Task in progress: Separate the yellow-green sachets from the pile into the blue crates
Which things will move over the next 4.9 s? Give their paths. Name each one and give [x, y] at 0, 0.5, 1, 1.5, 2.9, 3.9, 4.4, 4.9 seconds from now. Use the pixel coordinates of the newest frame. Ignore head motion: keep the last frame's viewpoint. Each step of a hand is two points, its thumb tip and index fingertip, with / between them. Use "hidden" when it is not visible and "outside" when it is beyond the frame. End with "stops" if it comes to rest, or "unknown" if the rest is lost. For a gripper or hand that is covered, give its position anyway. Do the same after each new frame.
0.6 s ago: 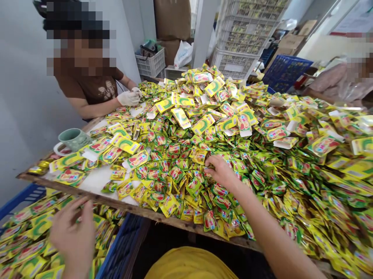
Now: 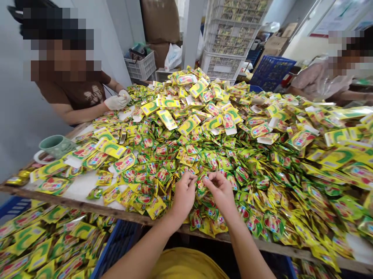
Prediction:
small yellow-green carton: hidden hidden [184, 121] [195, 171] [180, 200] [178, 202] [157, 182] hidden
bunch of yellow-green sachets: [201, 183] [198, 173] [213, 182] [218, 162] hidden hidden hidden hidden
left hand: [197, 179]/[199, 180] [200, 179]/[196, 174] [192, 128]/[192, 123] [190, 177]/[193, 164] [175, 200]/[183, 191] [176, 205]/[182, 198] [151, 180]/[146, 170] [109, 211]/[107, 210]
right hand: [204, 179]/[208, 182] [200, 176]/[201, 171] [214, 184]/[211, 178] [216, 166]/[216, 160] [184, 195]/[183, 193] [187, 201]/[179, 196] [228, 182]/[224, 176] [214, 183]/[219, 185]

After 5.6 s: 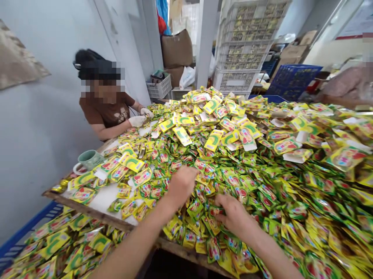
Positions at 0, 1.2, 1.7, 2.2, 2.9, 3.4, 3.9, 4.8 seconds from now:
small yellow-green carton: [182, 136] [218, 220] [216, 227] [221, 229] [221, 237] [219, 233] [224, 238] hidden
bunch of yellow-green sachets: [214, 209] [221, 219] hidden hidden hidden hidden hidden hidden
left hand: [194, 177]/[203, 173] [221, 228]/[221, 214] [219, 234]/[221, 218] [220, 238]/[220, 215] [218, 236]/[220, 224] [215, 228]/[218, 221] [222, 246]/[227, 233] unknown
right hand: [221, 213]/[216, 207] [230, 220]/[218, 213] [222, 232]/[218, 227] [223, 233]/[216, 230] [233, 234]/[232, 227] [227, 228]/[222, 222] [228, 235]/[226, 230] [245, 225]/[240, 215]

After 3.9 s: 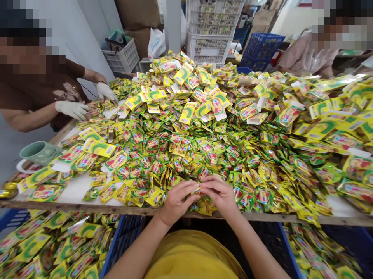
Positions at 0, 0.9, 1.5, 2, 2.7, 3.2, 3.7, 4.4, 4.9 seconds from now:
small yellow-green carton: [188, 113] [188, 113] [188, 113] [188, 113] [185, 109] [201, 178] [200, 189] [197, 189] [198, 192]
bunch of yellow-green sachets: hidden [207, 178] [212, 185] [210, 189] [225, 188] [218, 170] [205, 188] hidden hidden
right hand: [201, 189]/[199, 187] [216, 180]/[212, 174] [214, 186]/[218, 183] [212, 188]/[212, 184] [222, 186]/[223, 180] [220, 172]/[220, 165] [214, 187]/[199, 184] [204, 187]/[196, 185] [197, 198]/[196, 194]

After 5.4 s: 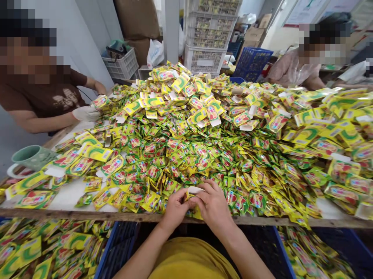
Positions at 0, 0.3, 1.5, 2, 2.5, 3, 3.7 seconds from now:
left hand: [197, 200]/[196, 195] [189, 196]/[192, 190] [192, 191]/[195, 189] [192, 192]/[195, 189] [191, 199]/[196, 195] [192, 198]/[196, 192] [193, 202]/[199, 196]
right hand: [196, 197]/[193, 199] [204, 191]/[201, 187] [197, 191]/[197, 188] [196, 188]/[196, 190] [199, 195]/[195, 195] [201, 193]/[197, 197] [203, 180]/[203, 181]

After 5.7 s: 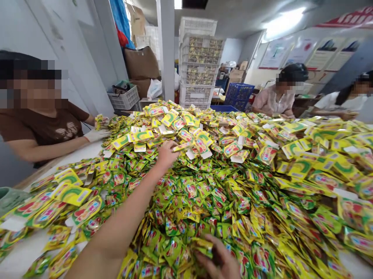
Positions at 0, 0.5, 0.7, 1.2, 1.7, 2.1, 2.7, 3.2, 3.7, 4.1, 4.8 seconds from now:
small yellow-green carton: [182, 146] [172, 222] [172, 222] [190, 238] [185, 244] [188, 247] [194, 247] [193, 242] [191, 250] [189, 247] hidden
left hand: [178, 152]/[179, 151] [169, 223]/[165, 201] [178, 228]/[165, 201] [193, 247]/[190, 212] [194, 250]/[196, 234] [186, 244]/[193, 228] [187, 243]/[188, 236] [185, 240]/[187, 228] [188, 251]/[193, 244] [188, 252]/[195, 249] unknown

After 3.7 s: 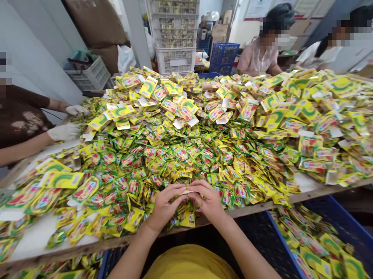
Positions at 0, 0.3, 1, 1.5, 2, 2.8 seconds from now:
right hand: [192, 193]/[187, 189] [195, 195]/[187, 193] [173, 199]/[163, 188] [211, 144]/[220, 124] [249, 162]/[258, 157] [275, 168]/[282, 146]

